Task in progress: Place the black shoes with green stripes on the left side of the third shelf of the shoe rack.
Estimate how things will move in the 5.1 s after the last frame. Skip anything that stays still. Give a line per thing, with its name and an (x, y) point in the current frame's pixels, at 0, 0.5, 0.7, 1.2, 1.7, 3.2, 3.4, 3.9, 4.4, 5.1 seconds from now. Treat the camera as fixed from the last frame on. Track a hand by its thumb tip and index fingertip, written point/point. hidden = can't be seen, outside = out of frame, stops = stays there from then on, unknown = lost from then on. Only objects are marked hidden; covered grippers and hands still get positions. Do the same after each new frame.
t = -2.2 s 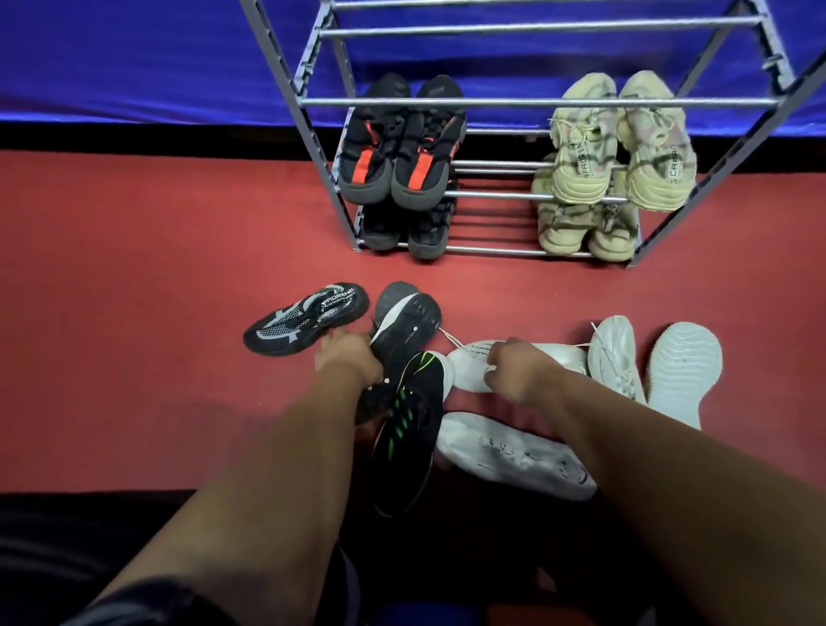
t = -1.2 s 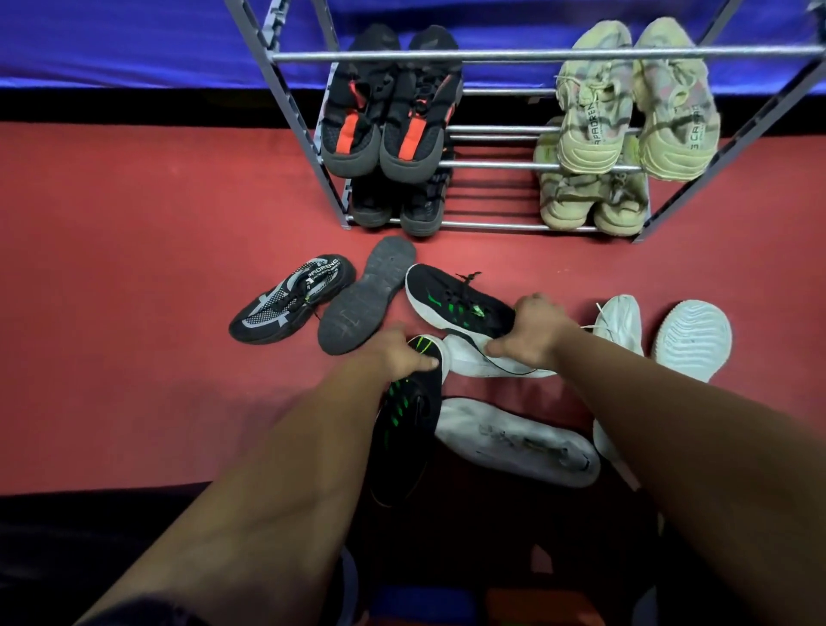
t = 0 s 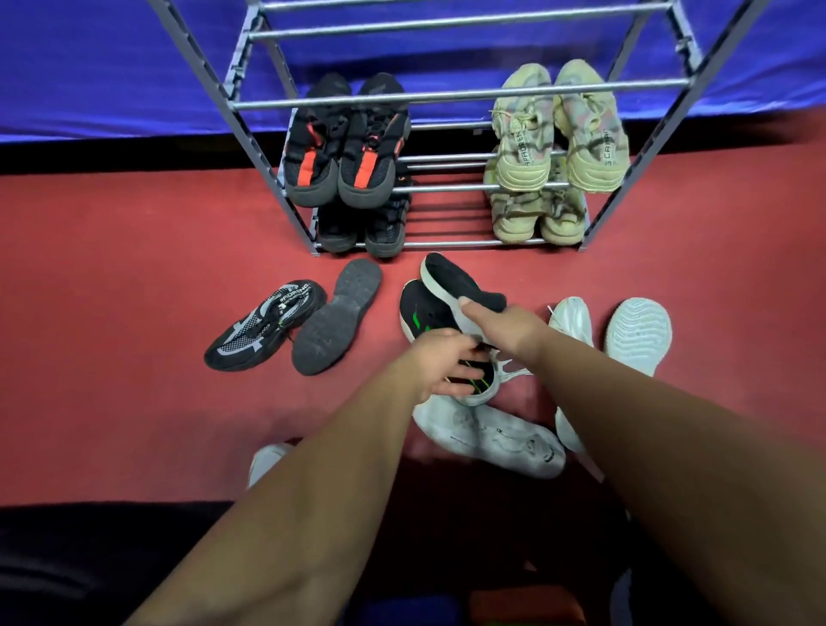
black sneaker with green stripes: (461, 292) (482, 307) (484, 311) (481, 306) (480, 268) (390, 47) (381, 63) (373, 64) (373, 59) (361, 77)
black sneaker with green stripes: (436, 329) (443, 332) (438, 325) (424, 316) (404, 270) (272, 2) (283, 24) (280, 41) (281, 41) (269, 73)
left hand: (480, 339)/(483, 346) (508, 375)/(440, 360) (502, 375)/(423, 340) (456, 372)/(401, 345) (420, 313)/(398, 305) (290, 38)/(238, 37) (293, 42)/(229, 24) (302, 83)/(223, 57) (294, 84)/(230, 67) (270, 118)/(233, 95)
right hand: (462, 301)/(480, 335) (498, 357)/(546, 321) (490, 370)/(537, 334) (486, 349)/(524, 321) (477, 283)/(515, 291) (343, 32)/(398, 39) (334, 92)/(403, 17) (334, 87)/(372, 49) (325, 91)/(370, 50) (358, 105)/(356, 40)

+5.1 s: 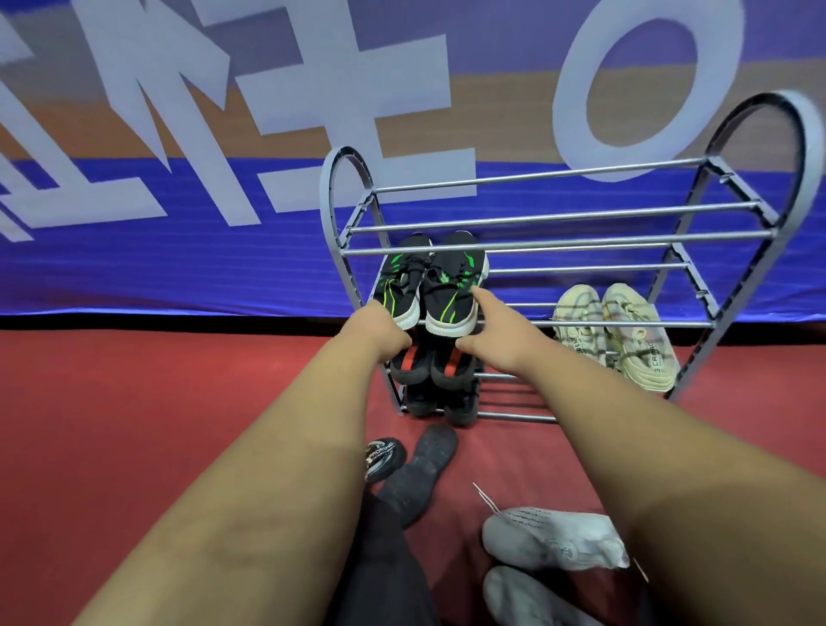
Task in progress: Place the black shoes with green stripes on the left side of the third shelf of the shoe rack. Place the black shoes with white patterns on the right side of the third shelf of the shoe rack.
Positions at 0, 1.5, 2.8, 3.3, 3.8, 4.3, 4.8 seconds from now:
black sneaker with white pattern: (379, 461) (379, 461) (382, 466) (419, 503) (423, 494) (446, 471) (553, 384)
black sneaker with white pattern: (418, 474) (435, 475) (496, 476) (494, 481) (504, 488) (523, 484) (603, 368)
left hand: (402, 342)/(379, 326) (427, 529)/(421, 512) (433, 463)/(413, 455) (442, 522)/(403, 522) (433, 543)/(378, 518) (444, 495)/(422, 474) (519, 389)/(480, 375)
right hand: (462, 343)/(462, 302) (527, 506)/(526, 502) (499, 502)/(539, 478) (515, 527)/(533, 485) (518, 536)/(543, 498) (539, 518)/(557, 508) (620, 396)/(662, 395)

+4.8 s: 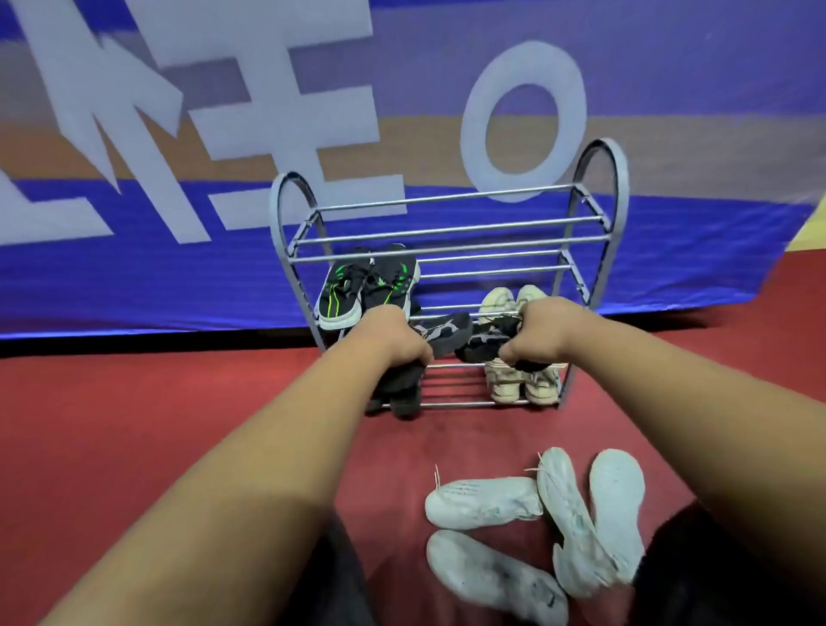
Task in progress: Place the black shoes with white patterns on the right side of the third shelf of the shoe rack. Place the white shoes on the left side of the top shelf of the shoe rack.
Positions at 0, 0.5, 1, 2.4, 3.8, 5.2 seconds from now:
black sneaker with white pattern: (439, 336) (471, 294) (484, 263) (503, 264) (501, 279) (501, 279)
black sneaker with white pattern: (493, 338) (541, 279) (539, 259) (549, 262) (551, 278) (551, 278)
white laced sneaker with green accents: (484, 502) (484, 502) (484, 502) (484, 502) (484, 502) (457, 471)
plain white sneaker: (497, 578) (497, 578) (497, 578) (497, 578) (497, 578) (438, 503)
left hand: (433, 359)/(404, 351) (478, 321)/(440, 313) (496, 284)/(463, 284) (528, 290)/(491, 273) (464, 385)/(465, 394) (406, 488)/(400, 493)
right hand: (502, 355)/(531, 353) (542, 299)/(567, 298) (530, 282)/(556, 278) (540, 294)/(563, 287) (513, 388)/(520, 380) (479, 504)/(483, 500)

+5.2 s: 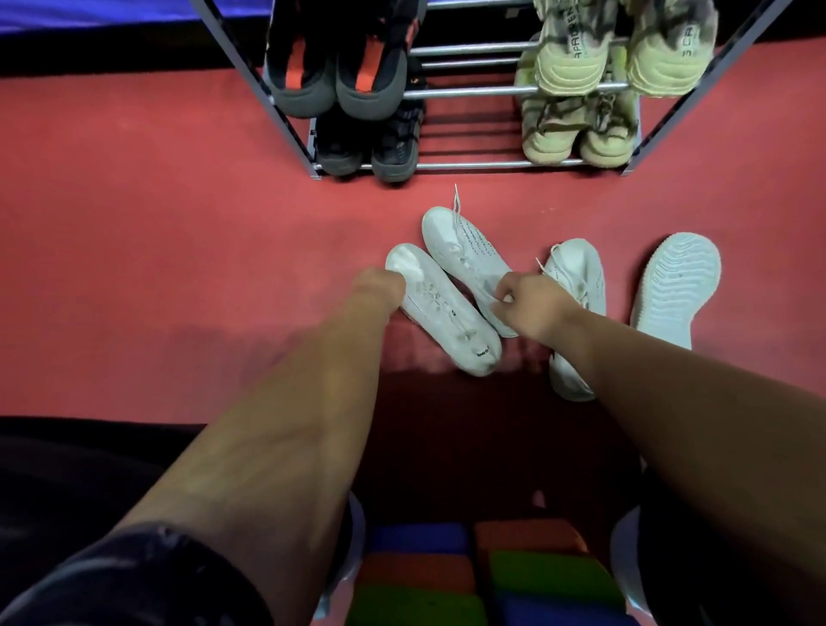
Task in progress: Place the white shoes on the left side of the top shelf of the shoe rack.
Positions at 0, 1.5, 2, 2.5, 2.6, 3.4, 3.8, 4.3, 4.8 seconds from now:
white laced sneaker with green accents: (576, 303) (545, 270) (444, 250) (411, 262) (410, 260) (410, 245) (415, 173) outside hidden
white laced sneaker with green accents: (472, 267) (512, 264) (512, 264) (474, 254) (471, 252) (490, 236) (628, 45) hidden hidden
plain white sneaker: (443, 310) (434, 328) stops
left hand: (399, 284)/(392, 288) (517, 305)/(516, 293) (444, 295)/(438, 291) (443, 288)/(397, 292) (453, 308)/(378, 284) (428, 307)/(395, 288) (414, 217)/(364, 218) unknown
right hand: (496, 306)/(501, 299) (595, 273)/(590, 284) (496, 250)/(493, 269) (470, 327)/(510, 261) (469, 325)/(512, 259) (474, 269)/(515, 257) (574, 121)/(635, 157) unknown

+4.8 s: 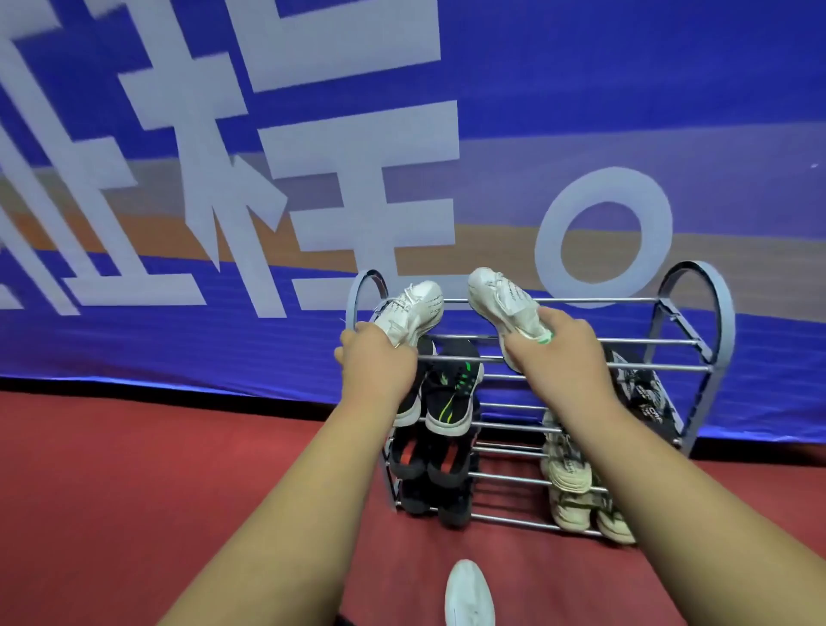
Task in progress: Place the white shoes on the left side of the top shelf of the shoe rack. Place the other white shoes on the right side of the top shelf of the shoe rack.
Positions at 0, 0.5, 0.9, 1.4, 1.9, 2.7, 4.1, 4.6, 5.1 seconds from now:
white laced sneaker with green accents: (508, 310) (467, 302) (454, 310) (448, 317) stops
plain white sneaker: (469, 596) (469, 596) (469, 596) (469, 596) (469, 596) (469, 596) (492, 609) (490, 607) (486, 596)
plain white sneaker: outside outside outside outside outside outside outside outside (609, 624)
left hand: (405, 347)/(375, 340) (408, 329)/(373, 328) (407, 328)/(370, 326) (409, 335)/(369, 317) (396, 356)/(378, 335) (484, 497)/(462, 510) outside outside outside/(453, 622)
right hand: (508, 337)/(519, 329) (463, 329)/(475, 326) (436, 333)/(464, 327) (430, 352)/(451, 338) (426, 358)/(453, 339) (536, 440)/(534, 441) outside outside outside/(644, 625)

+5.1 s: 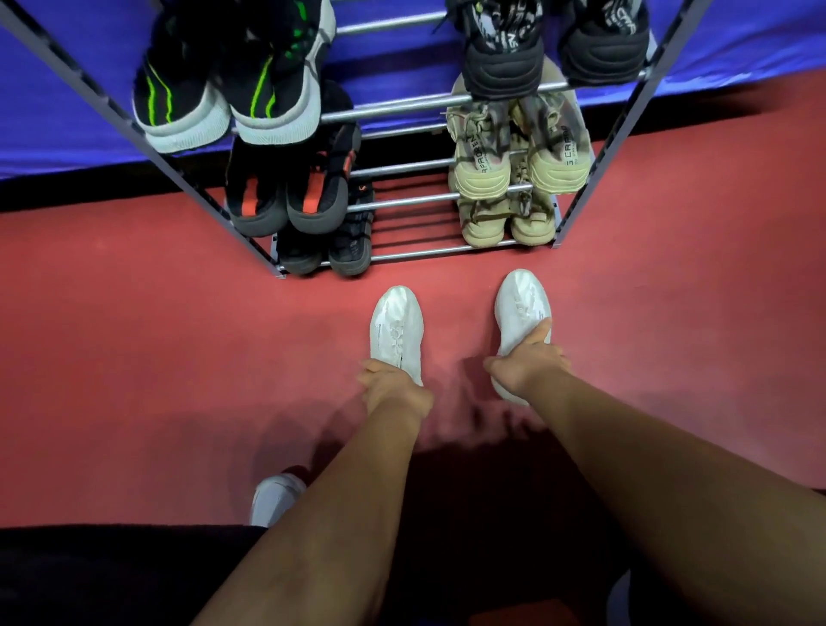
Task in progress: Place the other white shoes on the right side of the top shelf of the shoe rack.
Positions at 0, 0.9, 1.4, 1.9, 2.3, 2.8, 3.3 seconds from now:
plain white sneaker: (396, 334) (329, 62) hidden outside outside outside outside
left hand: (424, 393)/(364, 366) (369, 200)/(308, 197) outside outside outside outside outside
right hand: (487, 359)/(555, 316) (538, 105)/(654, 117) unknown

